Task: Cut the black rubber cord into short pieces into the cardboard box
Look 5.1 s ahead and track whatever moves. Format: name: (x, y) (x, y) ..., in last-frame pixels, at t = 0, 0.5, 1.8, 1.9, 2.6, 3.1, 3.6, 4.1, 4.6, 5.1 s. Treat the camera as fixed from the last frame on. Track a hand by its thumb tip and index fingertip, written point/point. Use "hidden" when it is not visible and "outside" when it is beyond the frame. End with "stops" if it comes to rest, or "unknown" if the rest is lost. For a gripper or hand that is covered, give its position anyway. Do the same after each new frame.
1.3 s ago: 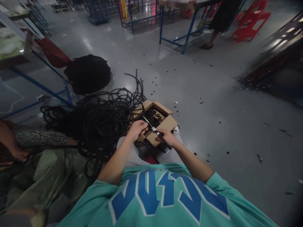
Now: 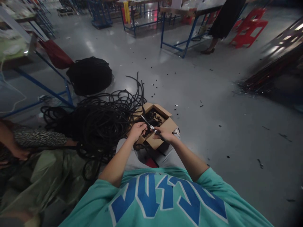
black-handled scissors: (152, 129) (151, 126) (159, 138) (159, 138) (159, 139) (157, 136) stops
left hand: (148, 125)/(146, 128) (147, 121)/(146, 125) (151, 133)/(149, 131) (151, 132)/(150, 131) (152, 134)/(153, 132) (150, 131)/(151, 130) (148, 129)/(148, 128) (150, 131)/(150, 130) (150, 130)/(150, 129) (147, 128)/(146, 127)
right hand: (154, 138)/(150, 132) (151, 133)/(151, 131) (161, 148)/(156, 138) (161, 149)/(157, 140) (160, 150)/(156, 139) (158, 146)/(154, 139) (160, 147)/(154, 139) stops

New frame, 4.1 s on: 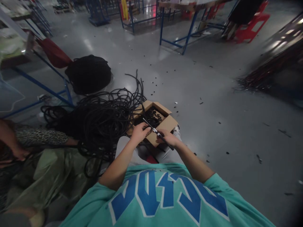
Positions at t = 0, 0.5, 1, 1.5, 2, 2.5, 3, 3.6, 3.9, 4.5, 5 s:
black-handled scissors: (156, 131) (155, 131) (157, 132) (155, 131) (155, 130) (154, 129) (154, 130) (153, 129) (153, 128) (151, 125) (149, 121)
left hand: (149, 128)/(150, 127) (149, 127)/(149, 126) (146, 125)/(145, 124) (147, 126)/(145, 125) (147, 125)/(146, 124) (148, 126)/(147, 126) (149, 126)/(147, 125) (149, 125)/(148, 125) (148, 124)/(146, 126) (146, 120)/(145, 125) (145, 116)/(145, 120)
right hand: (157, 142)/(152, 133) (157, 141)/(152, 134) (159, 142)/(154, 133) (157, 142)/(152, 133) (157, 141)/(153, 135) (156, 140)/(151, 133) (156, 139)/(152, 134) (155, 139)/(150, 131) (156, 139)/(151, 133) (153, 136)/(149, 129) (150, 129)/(148, 125)

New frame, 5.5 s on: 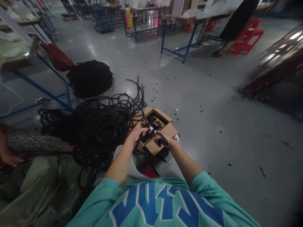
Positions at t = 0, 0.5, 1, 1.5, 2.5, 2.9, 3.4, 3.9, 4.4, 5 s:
black-handled scissors: (152, 130) (153, 132) (155, 133) (169, 140) (166, 157) (167, 159) (166, 158) (163, 155) (163, 154) (161, 146)
black rubber cord: (143, 129) (145, 129) (143, 125) (139, 124) (149, 144) (151, 150) (150, 149) (146, 143) (148, 152) (145, 140)
left hand: (148, 128)/(148, 123) (150, 129)/(151, 128) (146, 126)/(146, 122) (143, 122)/(142, 117) (155, 147)/(153, 143) (157, 152)/(158, 149) (157, 151)/(155, 148) (151, 145)/(151, 142) (155, 149)/(153, 150) (151, 142)/(151, 138)
right hand: (154, 138)/(149, 133) (155, 142)/(150, 136) (154, 145)/(151, 138) (166, 148)/(163, 141) (165, 172)/(162, 152) (166, 174)/(162, 154) (167, 172)/(160, 158) (163, 170)/(158, 154) (165, 169)/(158, 152) (163, 160)/(157, 149)

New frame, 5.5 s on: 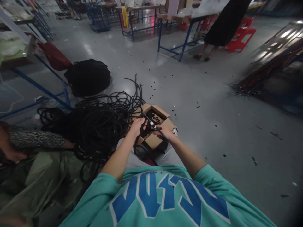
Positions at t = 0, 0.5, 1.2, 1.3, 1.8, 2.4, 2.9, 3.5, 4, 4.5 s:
black-handled scissors: (153, 125) (158, 126) (160, 139) (160, 140) (162, 141) (163, 143) (162, 142) (160, 140) (159, 138) (158, 138)
black rubber cord: (142, 127) (137, 123) (144, 130) (145, 131) (145, 134) (147, 135) (148, 135) (146, 134) (145, 130) (145, 133)
left hand: (147, 117)/(147, 122) (139, 115)/(139, 116) (149, 128)/(146, 128) (150, 130)/(147, 130) (152, 135)/(152, 134) (153, 137)/(154, 136) (155, 137)/(152, 134) (151, 135)/(152, 133) (149, 131)/(150, 128) (151, 131)/(150, 131)
right hand: (153, 134)/(151, 129) (156, 131)/(155, 128) (161, 151)/(156, 138) (161, 151)/(156, 138) (163, 154)/(157, 140) (166, 156)/(158, 142) (165, 155)/(158, 145) (161, 154)/(155, 142) (160, 149)/(154, 141) (159, 150)/(153, 139)

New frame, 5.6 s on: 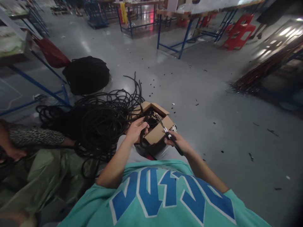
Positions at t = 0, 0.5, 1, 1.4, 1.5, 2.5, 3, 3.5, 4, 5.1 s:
black-handled scissors: (166, 131) (163, 137) (162, 137) (162, 137) (162, 137) (160, 133) (159, 133) (157, 130) (155, 128) (157, 131)
left hand: (148, 123)/(148, 118) (153, 130)/(150, 128) (155, 130)/(152, 130) (153, 131)/(150, 128) (153, 130)/(150, 128) (152, 129)/(151, 127) (152, 128)/(150, 130) (149, 125)/(149, 126) (149, 121)/(146, 126) (147, 129)/(149, 119)
right hand: (164, 142)/(162, 132) (163, 148)/(159, 134) (164, 149)/(158, 136) (164, 147)/(158, 138) (164, 147)/(158, 138) (161, 145)/(155, 137) (161, 144)/(155, 134) (158, 142)/(153, 133) (157, 138)/(152, 130) (159, 143)/(154, 136)

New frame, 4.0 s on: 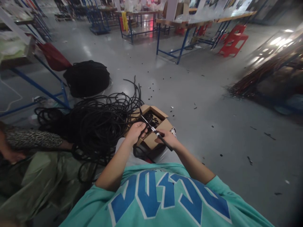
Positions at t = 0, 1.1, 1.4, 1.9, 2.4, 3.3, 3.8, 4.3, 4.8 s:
black-handled scissors: (154, 130) (156, 133) (162, 132) (169, 133) (168, 135) (166, 139) (165, 139) (163, 139) (162, 138)
black rubber cord: (143, 131) (140, 127) (136, 126) (145, 115) (146, 124) (149, 132) stops
left hand: (148, 123)/(146, 129) (147, 132)/(149, 121) (143, 123)/(143, 115) (147, 113)/(145, 107) (150, 122)/(149, 120) (155, 132)/(157, 132) (156, 133)/(154, 130) (155, 134)/(155, 131) (153, 131)/(154, 129)
right hand: (156, 140)/(151, 132) (158, 145)/(153, 139) (162, 143)/(158, 136) (168, 143)/(165, 138) unknown

